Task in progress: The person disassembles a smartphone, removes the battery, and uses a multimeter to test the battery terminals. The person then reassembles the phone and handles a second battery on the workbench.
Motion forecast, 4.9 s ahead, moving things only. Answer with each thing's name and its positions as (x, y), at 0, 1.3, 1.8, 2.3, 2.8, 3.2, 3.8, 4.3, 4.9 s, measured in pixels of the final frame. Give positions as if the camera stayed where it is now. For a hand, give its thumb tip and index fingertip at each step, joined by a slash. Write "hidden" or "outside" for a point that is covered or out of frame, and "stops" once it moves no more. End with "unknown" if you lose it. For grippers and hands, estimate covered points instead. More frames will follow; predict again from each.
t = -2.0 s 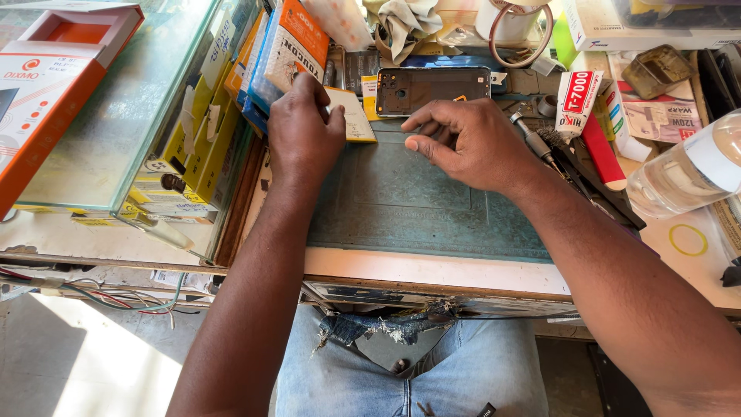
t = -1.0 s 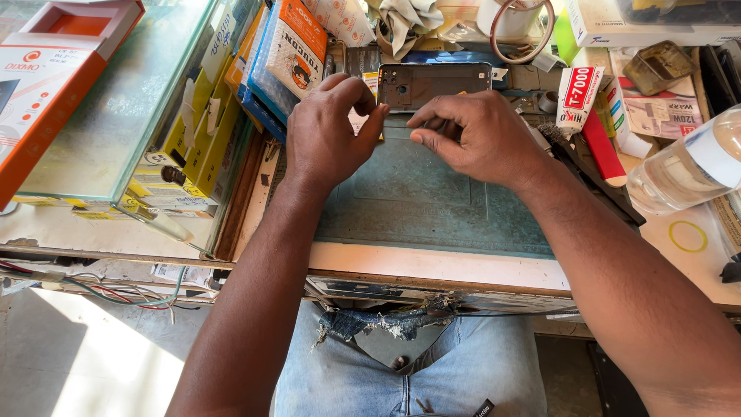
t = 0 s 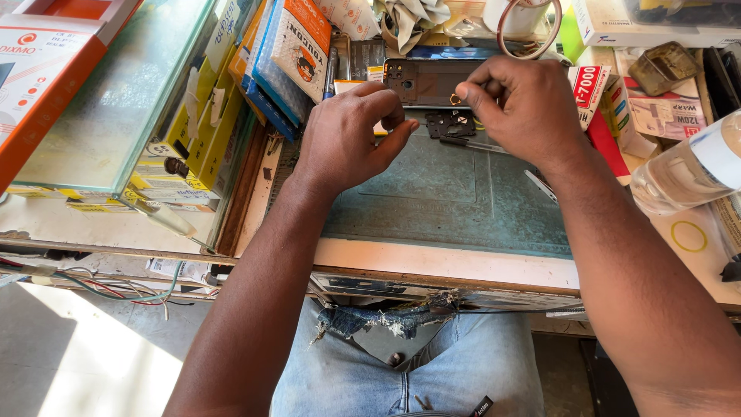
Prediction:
light blue charging cable: (175, 280) (175, 280) (175, 280) hidden hidden hidden hidden hidden (75, 301)
left hand: (411, 125)/(388, 128) (418, 132)/(396, 134) (405, 328)/(383, 325) (255, 257)/(234, 225) (271, 255)/(259, 201) (264, 256)/(249, 200) (257, 240)/(242, 210) (253, 244)/(243, 217) (217, 314)/(204, 264)
right hand: (461, 91)/(472, 95) (432, 139)/(434, 122) (433, 142)/(435, 128) (439, 134)/(444, 128) (445, 130)/(451, 123) (443, 131)/(448, 123) stops

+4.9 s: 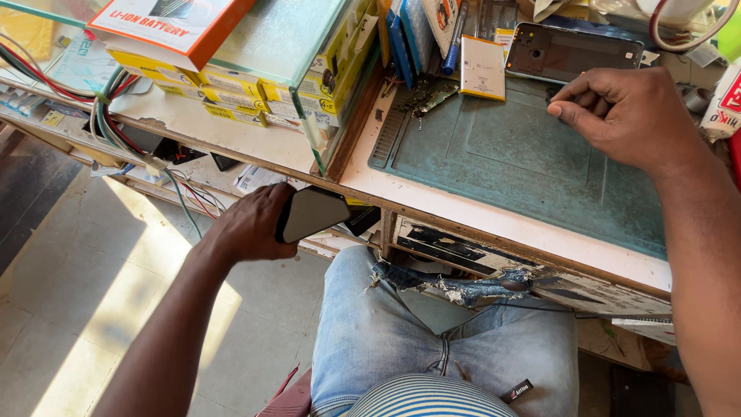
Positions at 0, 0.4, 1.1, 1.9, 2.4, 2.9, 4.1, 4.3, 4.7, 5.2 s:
opened smartphone with exposed battery: (310, 214) (258, 234) (206, 256) (223, 278) (228, 273) (224, 269) (248, 259) stops
light blue charging cable: (185, 205) (213, 229) (271, 278) (173, 225) (175, 223) (181, 215) (209, 206) (212, 205) stops
left hand: (293, 248)/(289, 200) (286, 264)/(265, 212) (228, 278)/(235, 237) (161, 331)/(212, 263) (167, 311)/(220, 256) (157, 299)/(212, 229) (242, 253)/(252, 230) (237, 251)/(252, 229) (230, 250)/(248, 231) (244, 251)/(252, 232)
right hand: (558, 111)/(562, 100) (560, 105)/(566, 102) (295, 298)/(300, 268) (258, 318)/(255, 266) (263, 314)/(261, 263) (261, 308)/(258, 255) (219, 247)/(208, 227) (218, 246)/(204, 228) (222, 249)/(204, 230) (237, 248)/(205, 233)

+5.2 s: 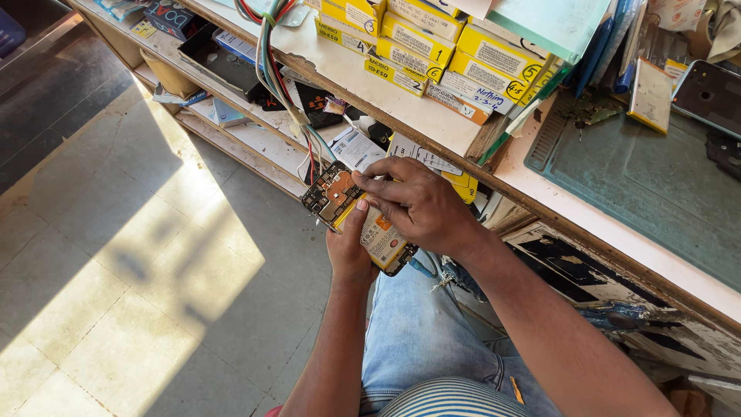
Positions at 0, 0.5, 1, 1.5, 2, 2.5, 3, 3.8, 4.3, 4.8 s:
opened smartphone with exposed battery: (359, 218) (333, 213) (335, 214) (385, 226) (486, 284) (498, 293) (494, 293) (493, 293) (493, 289) (501, 297)
light blue charging cable: (326, 151) (343, 170) (311, 161) stops
left hand: (360, 207)/(362, 191) (326, 196)/(332, 175) (324, 197)/(331, 178) (339, 220)/(402, 192) (491, 270)/(507, 259) (508, 280)/(526, 272) (504, 277)/(522, 276) (505, 281)/(523, 271) (500, 267)/(520, 271) (507, 274)/(528, 276)
right hand: (376, 202)/(353, 178) (393, 248)/(403, 228) (393, 243)/(399, 235) (454, 257)/(450, 235) (520, 260)/(527, 225) (531, 271)/(533, 251) (525, 269)/(525, 248) (531, 270)/(532, 251) (527, 264)/(527, 244) (529, 263)/(525, 236)

